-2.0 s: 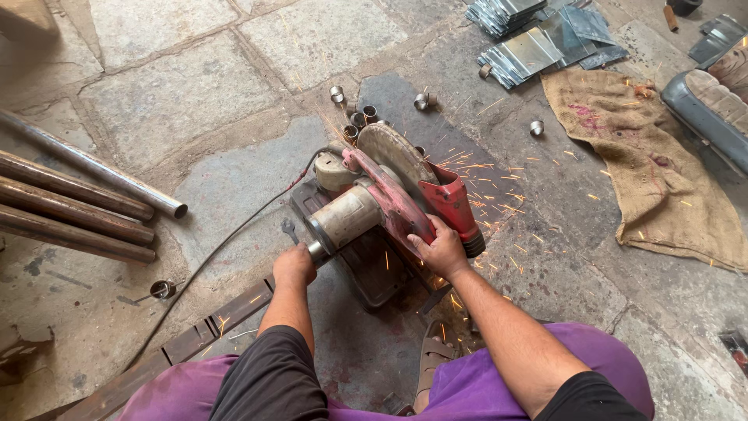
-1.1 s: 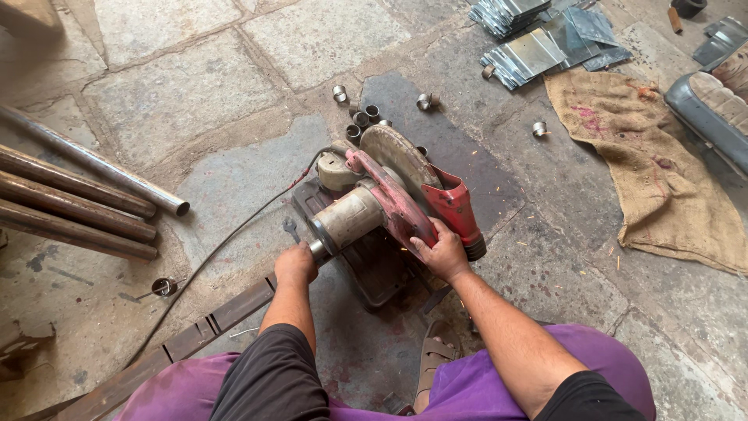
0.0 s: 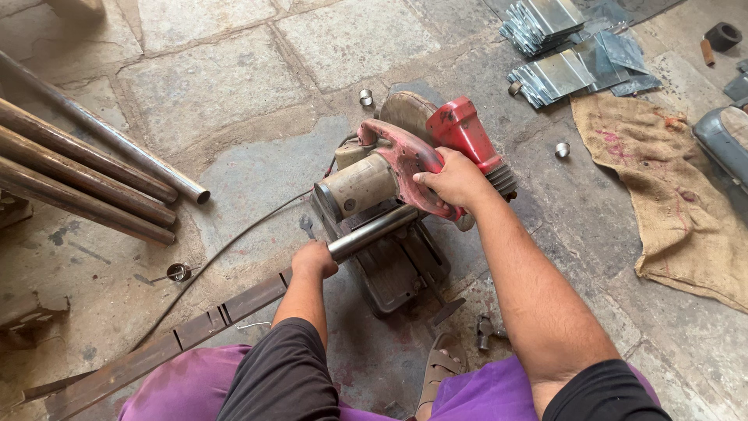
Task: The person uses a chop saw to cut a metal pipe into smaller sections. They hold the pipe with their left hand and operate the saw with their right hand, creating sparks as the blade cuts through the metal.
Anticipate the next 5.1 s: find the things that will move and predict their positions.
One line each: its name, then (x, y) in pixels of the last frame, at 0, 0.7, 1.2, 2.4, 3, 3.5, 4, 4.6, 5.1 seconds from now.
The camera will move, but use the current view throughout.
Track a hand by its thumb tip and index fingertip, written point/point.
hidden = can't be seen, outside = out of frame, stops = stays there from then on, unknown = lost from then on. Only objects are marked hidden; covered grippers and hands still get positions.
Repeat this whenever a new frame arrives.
red and grey chop saw: (406, 165) (404, 165) (408, 180) (407, 189) (407, 190) (408, 193) (408, 195) (409, 199) (408, 201)
shiny steel pipe: (365, 235) (365, 234) (361, 236) (352, 243) (351, 244) (337, 248) stops
right hand: (415, 180)/(423, 169) (415, 180)/(423, 170) (424, 208)/(438, 187) (427, 223)/(440, 201) (426, 223)/(439, 203) (427, 224)/(437, 205) (428, 228)/(438, 207) (429, 234)/(437, 214) (429, 238)/(440, 217)

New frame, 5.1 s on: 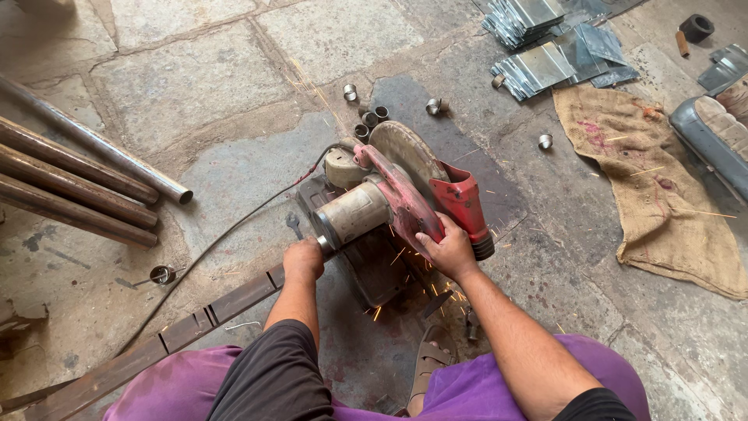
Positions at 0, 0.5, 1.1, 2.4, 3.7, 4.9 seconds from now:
red and grey chop saw: (396, 198) (398, 178) (386, 146) (396, 181) stops
shiny steel pipe: (323, 246) (345, 233) (356, 221) (342, 236) (334, 240) (325, 242)
left hand: (310, 258)/(311, 247) (312, 259)/(312, 246) (325, 253)/(313, 241) (325, 257)/(313, 245) (322, 255)/(313, 244) (319, 253)/(313, 243)
right hand: (417, 234)/(428, 213) (414, 211)/(426, 187) (393, 149)/(400, 142) (413, 215)/(427, 194) stops

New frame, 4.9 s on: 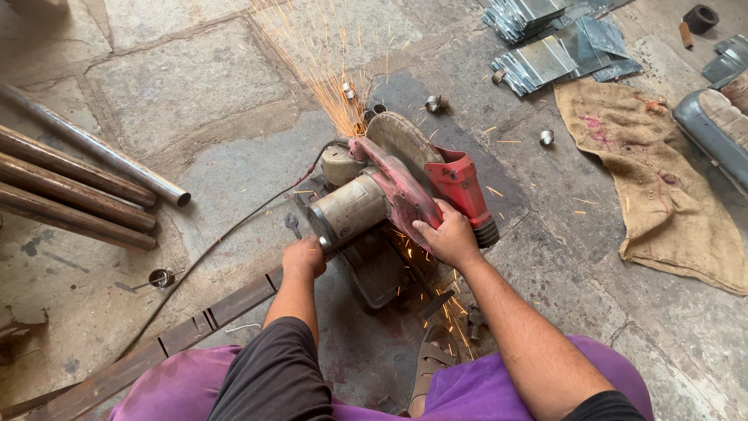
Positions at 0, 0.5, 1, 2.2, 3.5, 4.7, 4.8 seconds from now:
right hand: (415, 223)/(428, 203) (416, 224)/(427, 204) (416, 226)/(428, 206) (417, 232)/(429, 212) (418, 237)/(428, 218) (417, 229)/(428, 207) (414, 218)/(430, 193)

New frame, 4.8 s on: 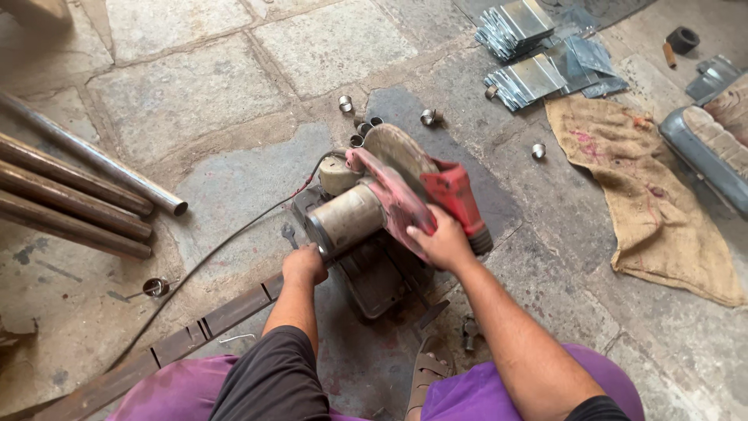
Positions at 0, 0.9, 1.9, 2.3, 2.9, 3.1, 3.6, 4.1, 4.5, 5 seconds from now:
red and grey chop saw: (390, 196) (381, 171) (385, 191) (385, 193) stops
shiny steel pipe: (321, 251) (356, 236) (346, 244) (343, 247) (340, 251) (339, 252) hidden hidden hidden hidden
right hand: (410, 229)/(425, 205) (391, 177)/(398, 178) (405, 225)/(413, 208) (406, 227)/(414, 210) (406, 229)/(415, 211) (406, 230)/(415, 212) (407, 231)/(416, 210) (408, 233)/(414, 214) stops

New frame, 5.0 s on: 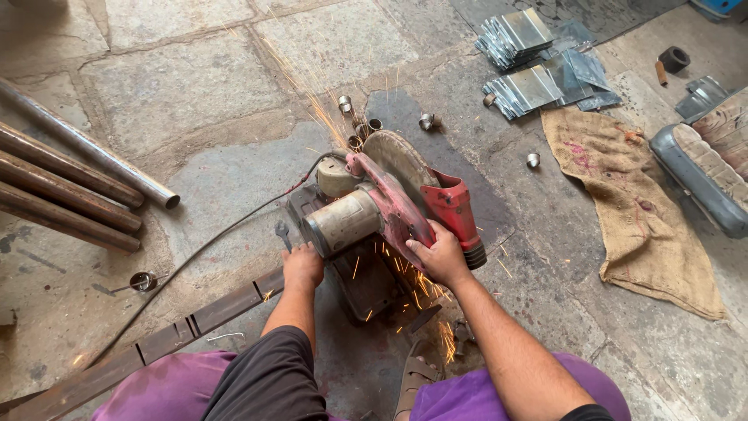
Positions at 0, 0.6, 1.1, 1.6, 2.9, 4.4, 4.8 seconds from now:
red and grey chop saw: (387, 203) (388, 202) (385, 198) (396, 182) (385, 199) (386, 203) (388, 205)
shiny steel pipe: hidden hidden (339, 251) (352, 241) (341, 245) (331, 252) hidden
left hand: (311, 261)/(309, 249) (312, 255)/(309, 243) (308, 265)/(306, 249) (313, 271)/(306, 256) (326, 266)/(312, 254) (324, 266)/(312, 253) (318, 266)/(311, 254)
right hand: (409, 242)/(414, 224) (409, 244)/(416, 227) (402, 235)/(411, 215) (398, 192)/(403, 185) (401, 231)/(421, 208) (404, 237)/(422, 218) (404, 239)/(418, 219)

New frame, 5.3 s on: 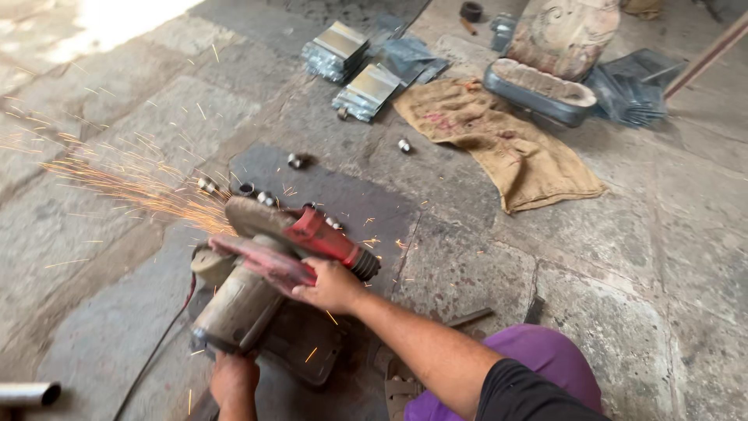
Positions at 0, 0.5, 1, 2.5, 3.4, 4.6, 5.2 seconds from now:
red and grey chop saw: (269, 264) (267, 265) (267, 265) (271, 269) (275, 272) (277, 276) (279, 281)
right hand: (293, 290)/(303, 258) (294, 296)/(304, 265) (292, 297)/(302, 265) (302, 302)/(310, 274) (305, 306)/(314, 279) (311, 309)/(318, 282) (313, 308)/(320, 278)

